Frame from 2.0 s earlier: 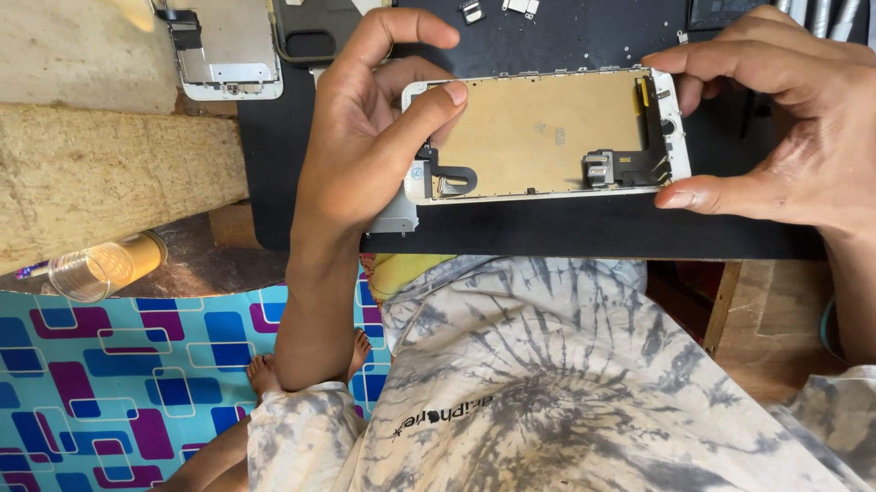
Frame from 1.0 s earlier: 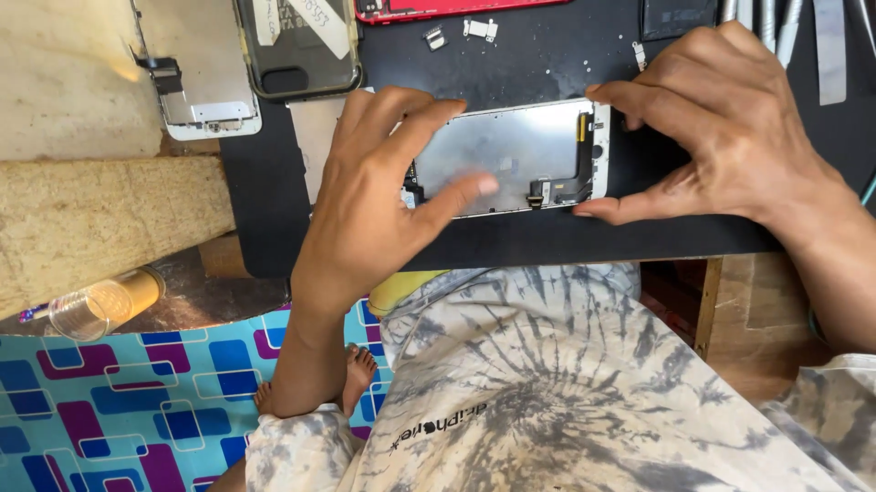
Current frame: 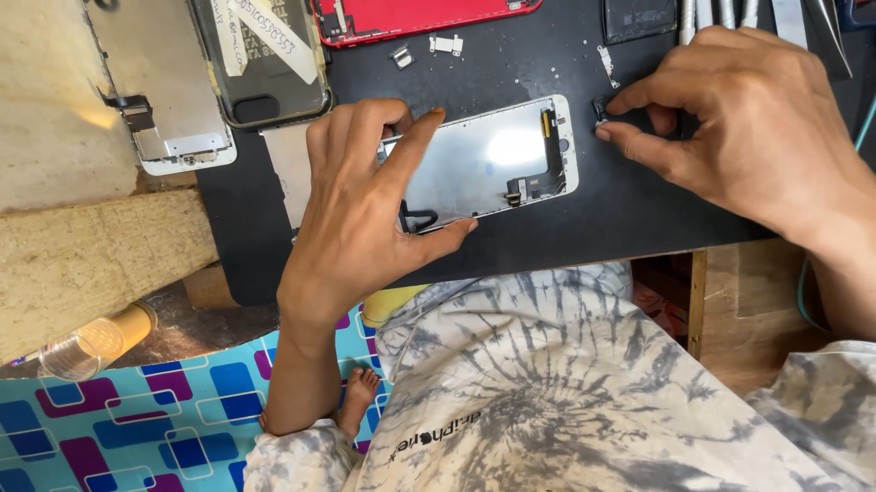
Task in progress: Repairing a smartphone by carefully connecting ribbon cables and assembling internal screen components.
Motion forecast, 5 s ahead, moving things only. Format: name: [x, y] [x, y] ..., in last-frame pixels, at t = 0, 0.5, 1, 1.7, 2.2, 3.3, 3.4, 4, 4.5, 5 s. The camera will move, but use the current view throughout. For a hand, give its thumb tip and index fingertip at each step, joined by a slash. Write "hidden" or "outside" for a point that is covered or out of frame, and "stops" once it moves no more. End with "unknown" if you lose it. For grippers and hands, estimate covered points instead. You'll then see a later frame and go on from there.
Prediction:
white phone screen assembly: [474, 164] [481, 156] [481, 152] [480, 153] [480, 156] [485, 153] [487, 156] [496, 171] stops
small home button with flex cable: [600, 112] [599, 126] [589, 115] [581, 122] [575, 125] [577, 124] [578, 130] [580, 147] stops
left hand: [470, 220]/[443, 117] [464, 222]/[431, 122] [465, 218]/[415, 116] [464, 217]/[418, 117] [464, 219]/[418, 120] [475, 198]/[427, 116] [475, 203]/[429, 119] [481, 220]/[457, 129] [484, 220]/[456, 128] [484, 231]/[451, 134]
right hand: [631, 132]/[641, 112] [629, 141]/[624, 118] [597, 130]/[596, 93] [585, 144]/[585, 119] [592, 145]/[623, 107] [590, 141]/[606, 99] [594, 149]/[606, 98] [597, 170]/[608, 103] [615, 154]/[611, 117] [709, 45]/[720, 30]

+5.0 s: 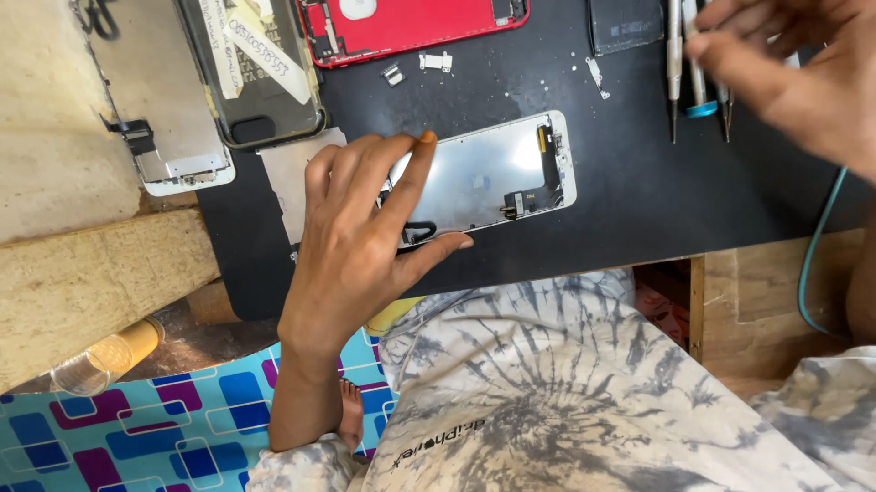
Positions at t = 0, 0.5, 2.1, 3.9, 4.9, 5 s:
silver screwdriver with blue cap: [697, 66] [697, 66] [755, 89] hidden hidden hidden
silver screwdriver with green cap: [673, 57] [673, 57] [673, 57] hidden [628, 71] [629, 70]
left hand: [472, 239]/[434, 146] [588, 213]/[545, 148] [594, 203]/[551, 132] [592, 214]/[552, 141] stops
right hand: [695, 43]/[704, 27] [696, 41]/[713, 34] [743, 101]/[735, 86] [819, 59]/[778, 8] [651, 31]/[627, 59] [652, 28]/[627, 57]

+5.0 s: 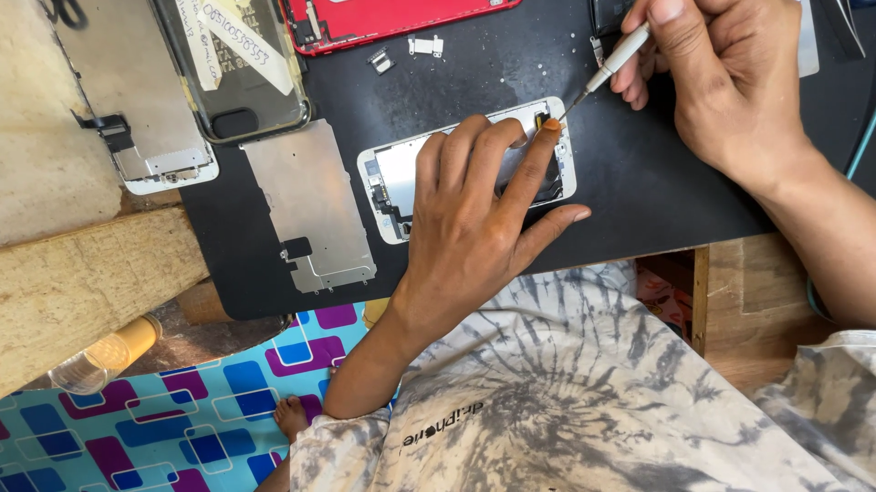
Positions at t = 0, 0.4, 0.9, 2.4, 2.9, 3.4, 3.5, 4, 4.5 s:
silver screwdriver with green cap: [630, 46] [627, 46] [623, 47] [664, 37] [701, 40] [743, 43] stops
right hand: outside/[629, 31] outside/[626, 29] [654, 0]/[623, 33] outside/[685, 8] outside/[752, 11] unknown

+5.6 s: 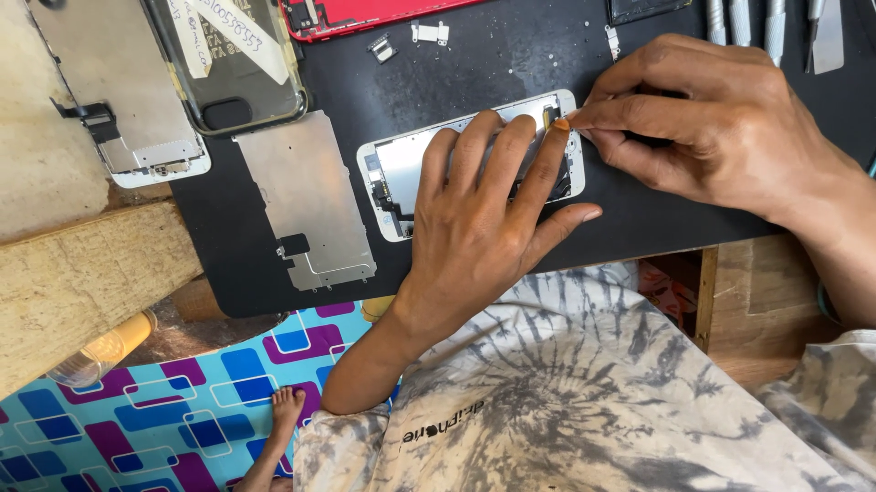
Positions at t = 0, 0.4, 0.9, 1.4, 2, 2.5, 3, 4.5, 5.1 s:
left hand: [599, 200]/[553, 132] [594, 196]/[553, 126] [586, 189]/[554, 118] [600, 220]/[556, 131] [602, 209]/[554, 128] [590, 201]/[560, 123] [598, 208]/[555, 127] [589, 191]/[565, 127] [597, 195]/[558, 120]

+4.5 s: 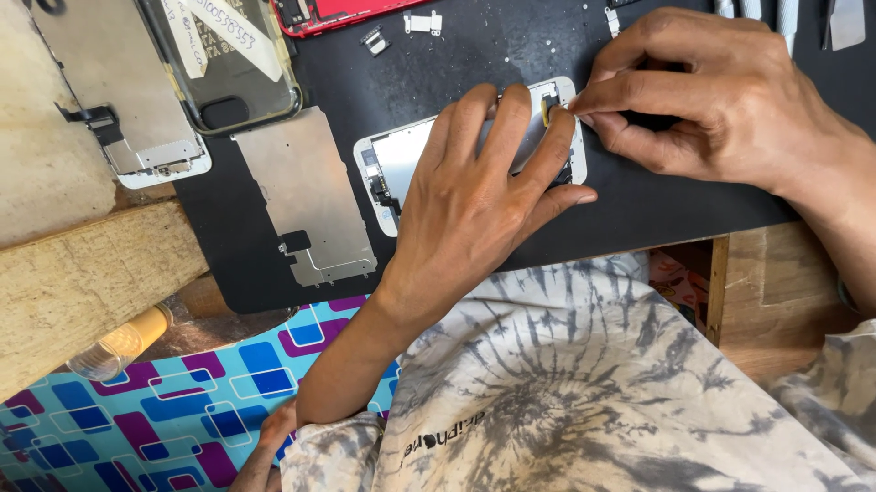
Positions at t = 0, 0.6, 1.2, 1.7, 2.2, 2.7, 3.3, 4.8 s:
left hand: [591, 181]/[565, 114] [598, 184]/[557, 108] [597, 188]/[556, 110] [596, 179]/[555, 110] [590, 179]/[564, 113] [595, 183]/[562, 106] [595, 190]/[557, 103] [597, 213]/[554, 108]
right hand: [599, 117]/[592, 108] [597, 110]/[593, 99] [592, 112]/[591, 98] [589, 109]/[588, 96] [590, 110]/[589, 96] [597, 115]/[586, 105] [597, 108]/[586, 100] [596, 99]/[589, 94]

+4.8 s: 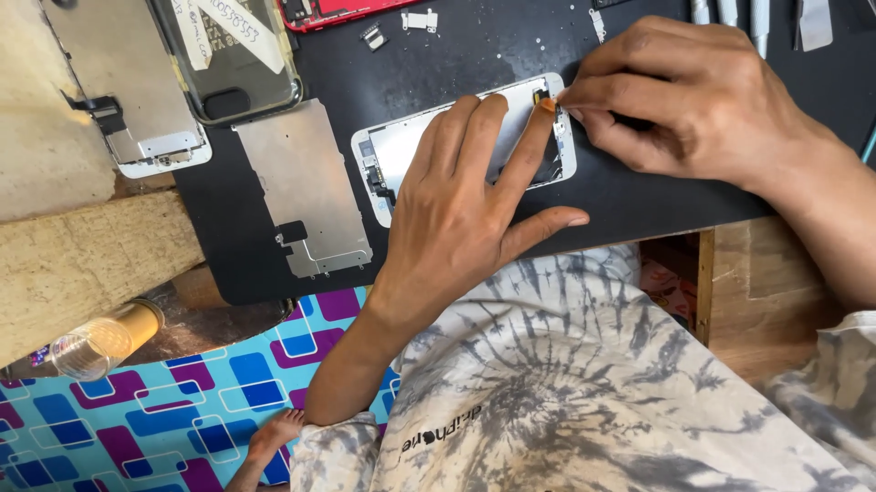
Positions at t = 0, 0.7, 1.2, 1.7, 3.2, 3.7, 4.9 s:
left hand: [586, 208]/[544, 109] [584, 196]/[537, 119] [585, 197]/[538, 122] [583, 199]/[537, 122] [582, 192]/[543, 112] [581, 221]/[537, 118] [572, 209]/[536, 131]

